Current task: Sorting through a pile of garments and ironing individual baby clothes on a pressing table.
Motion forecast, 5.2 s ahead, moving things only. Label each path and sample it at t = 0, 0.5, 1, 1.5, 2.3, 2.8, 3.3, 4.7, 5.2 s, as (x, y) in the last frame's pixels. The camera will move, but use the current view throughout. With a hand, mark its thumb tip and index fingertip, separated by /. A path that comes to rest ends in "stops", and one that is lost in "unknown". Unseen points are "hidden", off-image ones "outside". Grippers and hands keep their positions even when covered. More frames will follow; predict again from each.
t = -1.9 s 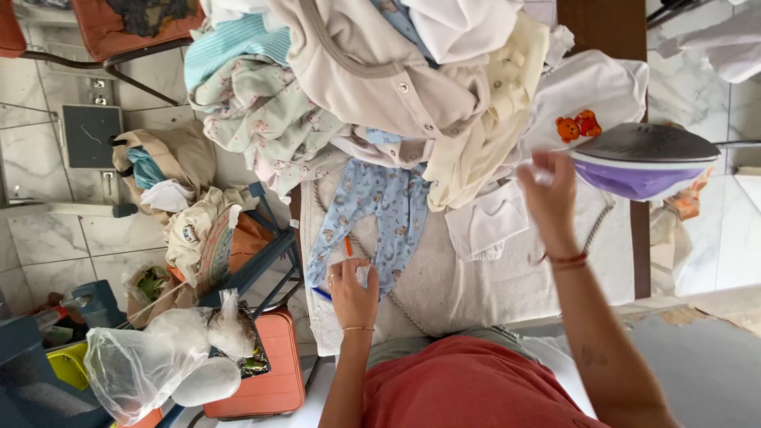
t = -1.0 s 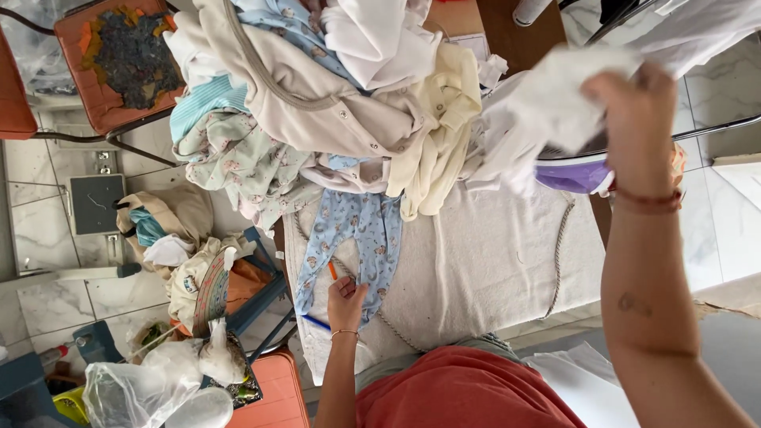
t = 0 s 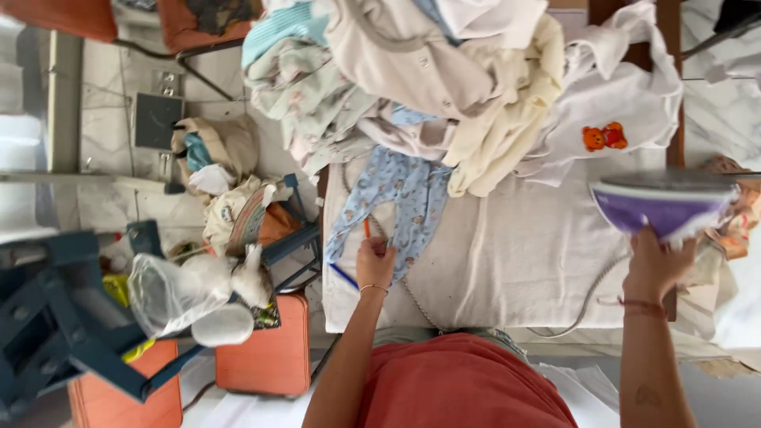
purple and white iron: (664, 207) (658, 241) (658, 241) (658, 241) (658, 241) (658, 241) hidden hidden hidden
blue printed baby pants: (392, 202) (392, 202) (403, 205) (458, 249) (470, 206) (320, 257) (320, 257) hidden hidden
white plug with braided cord: hidden (383, 219) (437, 275) (408, 254) (423, 256) (283, 173) (197, 158) (265, 88) (279, 0)
pile of baby clothes: (398, 77) (398, 77) (398, 77) (398, 77) (373, 43) (228, 48) (228, 48) (335, 46) (329, 43)
left hand: (391, 250)/(383, 243) (395, 232)/(393, 231) (458, 305)/(445, 287) (340, 197)/(339, 197) (329, 110)/(295, 82) (291, 147)/(284, 124) (211, 177)/(230, 174) (260, 104)/(279, 117) (280, 19)/(291, 40)
right hand: (642, 234)/(677, 215) (542, 310)/(555, 285) (388, 243)/(396, 211) (485, 235)/(481, 227) (435, 239)/(433, 234) (295, 200)/(303, 207) unknown

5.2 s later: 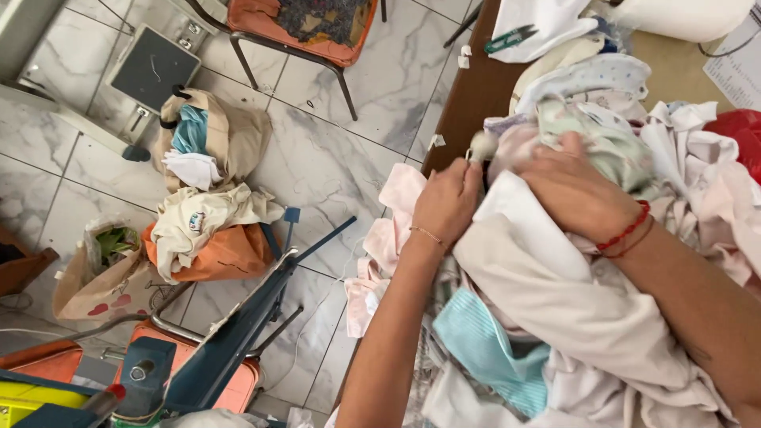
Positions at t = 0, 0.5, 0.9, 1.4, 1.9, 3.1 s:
white plug with braided cord: (480, 147) (444, 272) (401, 220) (443, 186) (405, 154) (414, 203)
gray power strip: hidden (444, 226) (444, 226) (448, 220) (435, 197) (446, 220)
pile of baby clothes: (571, 279) (550, 294) (537, 303) (541, 309) (558, 305) (561, 323)
left hand: (473, 170)/(465, 190) (450, 300)/(444, 310) (421, 250)/(420, 255) (435, 231)/(427, 207) (403, 219)/(391, 180) (433, 203)/(429, 204)
right hand: (514, 197)/(528, 207) (534, 216)/(540, 219) (479, 262)/(482, 255) (524, 252)/(512, 251) (545, 260)/(524, 238) (517, 248)/(520, 245)

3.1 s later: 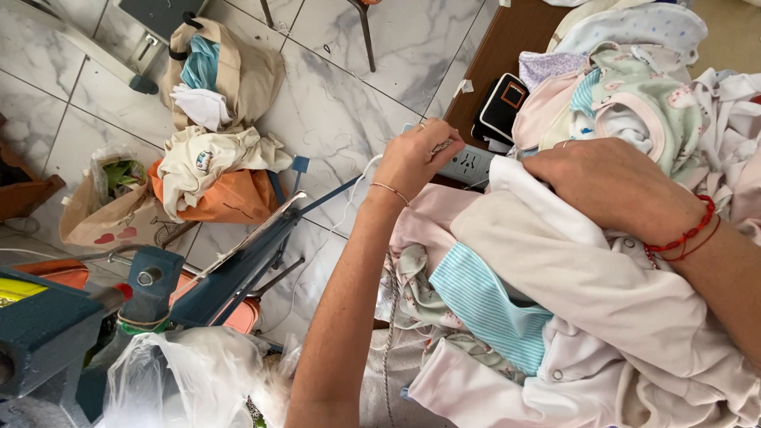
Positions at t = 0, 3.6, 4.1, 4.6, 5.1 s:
pile of baby clothes: (583, 267) (501, 369) (501, 369) (501, 369) (594, 256)
right hand: (543, 194)/(546, 193) outside outside outside outside/(552, 398)

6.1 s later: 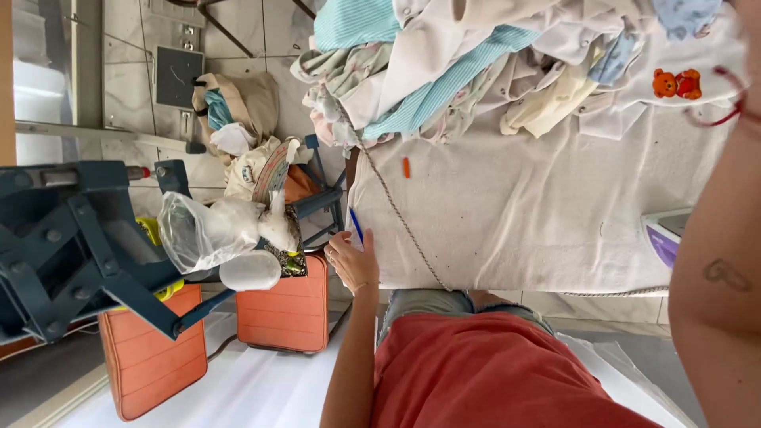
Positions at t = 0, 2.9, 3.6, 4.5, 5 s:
blue printed baby pants: (687, 17) outside outside outside (610, 222)
left hand: (373, 235)/(354, 238) (511, 148)/(502, 156) (505, 158)/(496, 165) (575, 243)/(570, 206) (506, 245)/(515, 232)

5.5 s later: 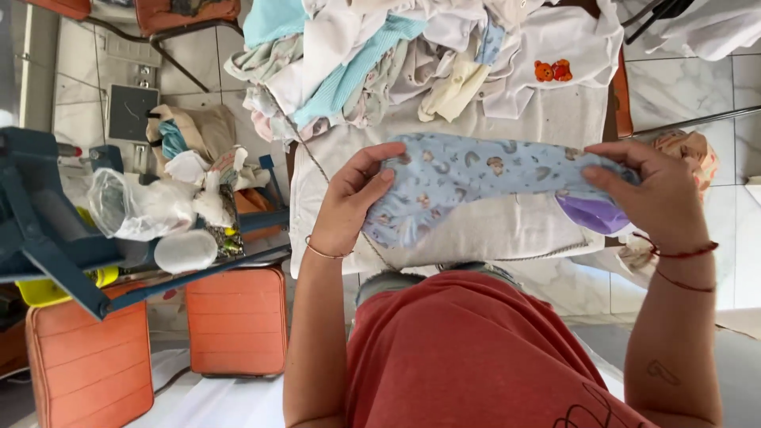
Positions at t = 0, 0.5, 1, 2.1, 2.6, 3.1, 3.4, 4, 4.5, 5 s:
blue printed baby pants: (476, 176) (440, 199) (458, 192) (419, 177) (456, 198) (478, 214) (493, 225) (500, 235) (491, 234) (456, 222)
left hand: (392, 173)/(398, 154) (448, 219)/(454, 143) (478, 218)/(471, 145) (486, 217)/(496, 188) (513, 234)/(506, 173) (520, 237)/(520, 191) (527, 241)/(527, 205) (525, 259)/(528, 220) (520, 244)/(519, 233) (439, 197)/(441, 191)
right hand: (588, 171)/(587, 150) (460, 246)/(465, 226) (481, 226)/(487, 216) (624, 244)/(635, 257) (519, 239)/(517, 230) (542, 222)/(528, 225) (556, 222)/(556, 215) (575, 211)/(579, 211) (541, 230)/(534, 231) (470, 171)/(468, 180)

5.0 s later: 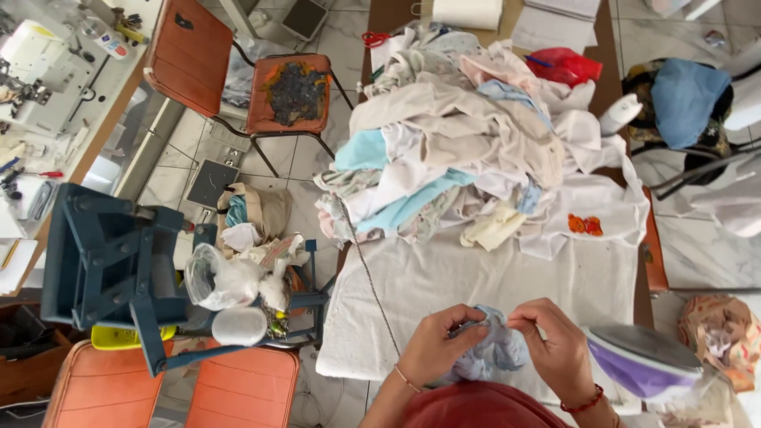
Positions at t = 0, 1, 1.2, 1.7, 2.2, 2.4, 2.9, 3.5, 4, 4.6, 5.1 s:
blue printed baby pants: (490, 347) (412, 166) (408, 164) (419, 181) (435, 230) (461, 313) (537, 391) (543, 400) (543, 403) (543, 402) (539, 396)
green thread snips: hidden hidden (377, 65) (406, 54) (498, 260) (532, 330) (575, 394) (581, 401) (577, 403) (574, 399) (569, 397)
left hand: (485, 330)/(486, 324) (413, 134)/(412, 130) (410, 137)/(410, 132) (414, 136)/(413, 131) (434, 245)/(430, 256) (466, 315)/(467, 320) (545, 400)/(542, 400) (555, 410)/(553, 408) stops
right hand: (515, 315)/(512, 322) (377, 70)/(373, 72) (382, 75)/(375, 74) (408, 48)/(418, 51) (511, 252)/(501, 249) (527, 329)/(518, 312) (567, 392)/(569, 391) (580, 399)/(578, 404) (574, 402)/(576, 406) stops

